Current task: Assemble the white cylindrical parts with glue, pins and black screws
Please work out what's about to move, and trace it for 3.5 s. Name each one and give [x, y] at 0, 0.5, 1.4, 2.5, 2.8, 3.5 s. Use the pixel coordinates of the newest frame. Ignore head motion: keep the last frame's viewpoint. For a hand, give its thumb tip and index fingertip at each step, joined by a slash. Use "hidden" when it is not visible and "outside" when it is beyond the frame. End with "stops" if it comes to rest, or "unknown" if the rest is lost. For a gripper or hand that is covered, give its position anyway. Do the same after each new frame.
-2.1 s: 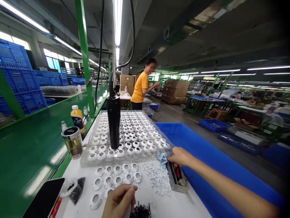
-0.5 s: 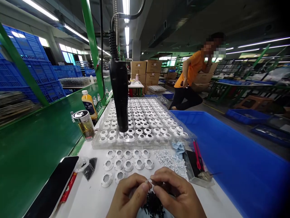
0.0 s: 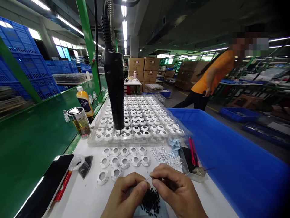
metal tweezers: [176, 164] [183, 156] hidden [164, 192] [166, 192] [162, 187]
small white pin: [148, 179] [143, 177] [150, 185] [149, 189] [150, 189] [134, 174]
left hand: [146, 180]/[146, 194] [144, 179]/[144, 192] [148, 189]/[148, 192] [147, 189]/[152, 190] [149, 189]/[153, 191] [140, 173]/[139, 177]
right hand: [153, 180]/[150, 179] [174, 161]/[171, 163] [157, 185]/[154, 185] [156, 191]/[151, 186] [155, 190]/[153, 191] [152, 183]/[148, 177]

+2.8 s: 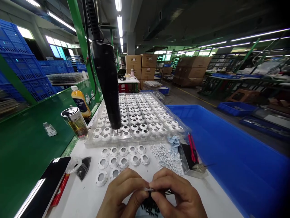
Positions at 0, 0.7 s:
metal tweezers: [166, 193] [161, 187]
small white pin: [149, 190] [132, 174]
left hand: [147, 191]/[152, 192] [138, 174]/[137, 178]
right hand: [155, 190]/[151, 193] [151, 183]/[147, 177]

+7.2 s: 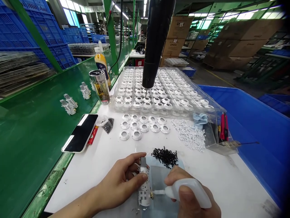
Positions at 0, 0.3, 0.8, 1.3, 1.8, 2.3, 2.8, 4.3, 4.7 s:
white glue bottle: [187, 192] [185, 192] [185, 192] [191, 194] [186, 193] [199, 201] [191, 202] [190, 202] [188, 202]
right hand: [185, 187]/[169, 186] [182, 187]/[168, 184] [181, 186]/[167, 185] [188, 189]/[172, 187] [182, 186]/[168, 186] [197, 196]/[176, 189] [185, 195]/[171, 193] [184, 193]/[170, 195] [182, 196]/[170, 196]

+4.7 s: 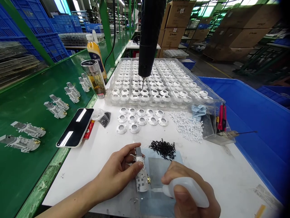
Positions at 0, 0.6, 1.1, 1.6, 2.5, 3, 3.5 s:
white glue bottle: [185, 191] [247, 192] [279, 166] [252, 158] [250, 159] [240, 137] [250, 138]
right hand: [179, 185]/[167, 186] [241, 185]/[220, 170] [280, 159]/[283, 155] [260, 162]/[274, 157] [246, 161]/[256, 164] [233, 136]/[239, 137] outside/[278, 134]

